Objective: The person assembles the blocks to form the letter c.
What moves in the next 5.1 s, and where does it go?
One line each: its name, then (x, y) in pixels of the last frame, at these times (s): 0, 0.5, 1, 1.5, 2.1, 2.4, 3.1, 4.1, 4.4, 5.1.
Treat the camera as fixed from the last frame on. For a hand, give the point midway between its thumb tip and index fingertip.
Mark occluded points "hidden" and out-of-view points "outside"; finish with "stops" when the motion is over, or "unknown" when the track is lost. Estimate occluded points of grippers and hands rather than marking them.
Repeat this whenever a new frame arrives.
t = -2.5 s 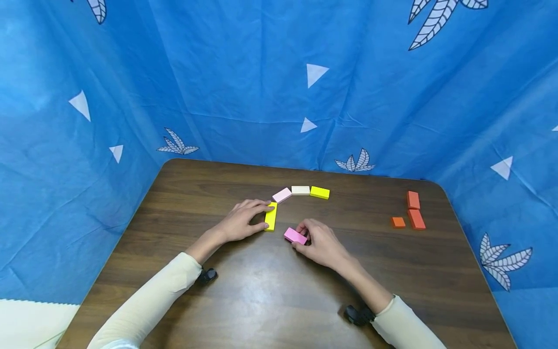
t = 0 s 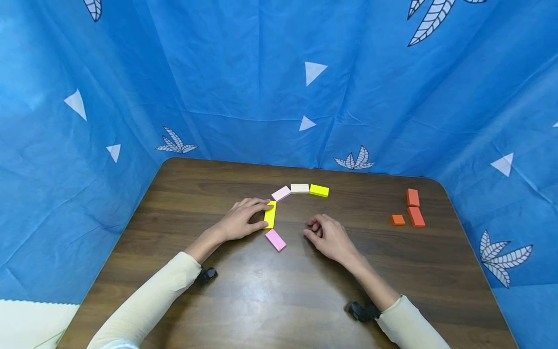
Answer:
coral rectangular block: (416, 217) (416, 217) (415, 216) (415, 216) (416, 217) (416, 217) (404, 217) (374, 222) (365, 225) (338, 236)
right hand: (306, 231) (359, 219) (399, 214) (421, 216) (423, 220) (424, 221) (411, 221) (380, 224) (368, 227) (341, 239)

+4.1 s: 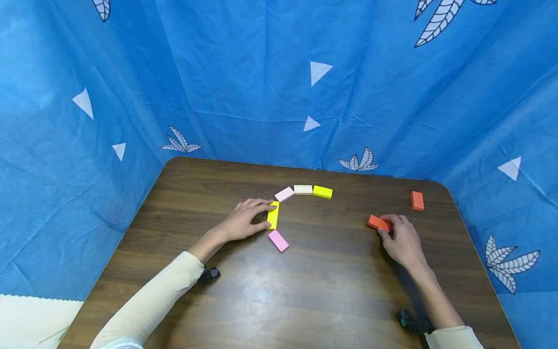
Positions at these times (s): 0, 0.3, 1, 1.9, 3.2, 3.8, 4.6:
coral rectangular block: (378, 224) (368, 226) (341, 237) (312, 250) (298, 255) stops
right hand: (384, 226) (372, 228) (344, 241) (312, 255) (300, 258) (346, 229) (423, 197)

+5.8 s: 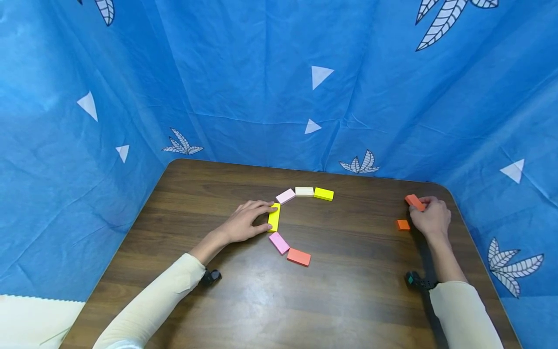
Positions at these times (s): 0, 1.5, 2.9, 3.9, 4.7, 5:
coral rectangular block: (415, 203) (363, 229) (323, 262) stops
right hand: (421, 205) (365, 232) (322, 266) (357, 238) (405, 226) (405, 226)

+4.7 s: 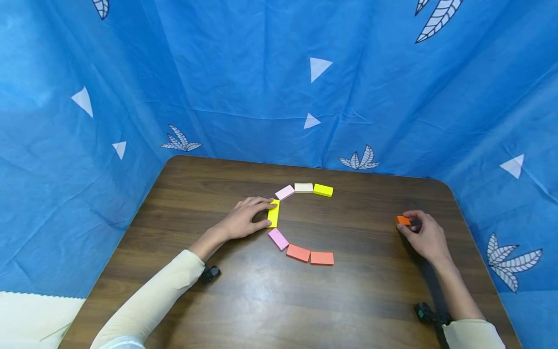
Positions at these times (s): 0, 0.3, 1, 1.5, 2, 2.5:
small orange square block: (403, 220) (403, 220) (388, 227) (364, 238) (347, 248) (341, 253)
right hand: (404, 222) (404, 222) (389, 229) (365, 242) (347, 254) (340, 258)

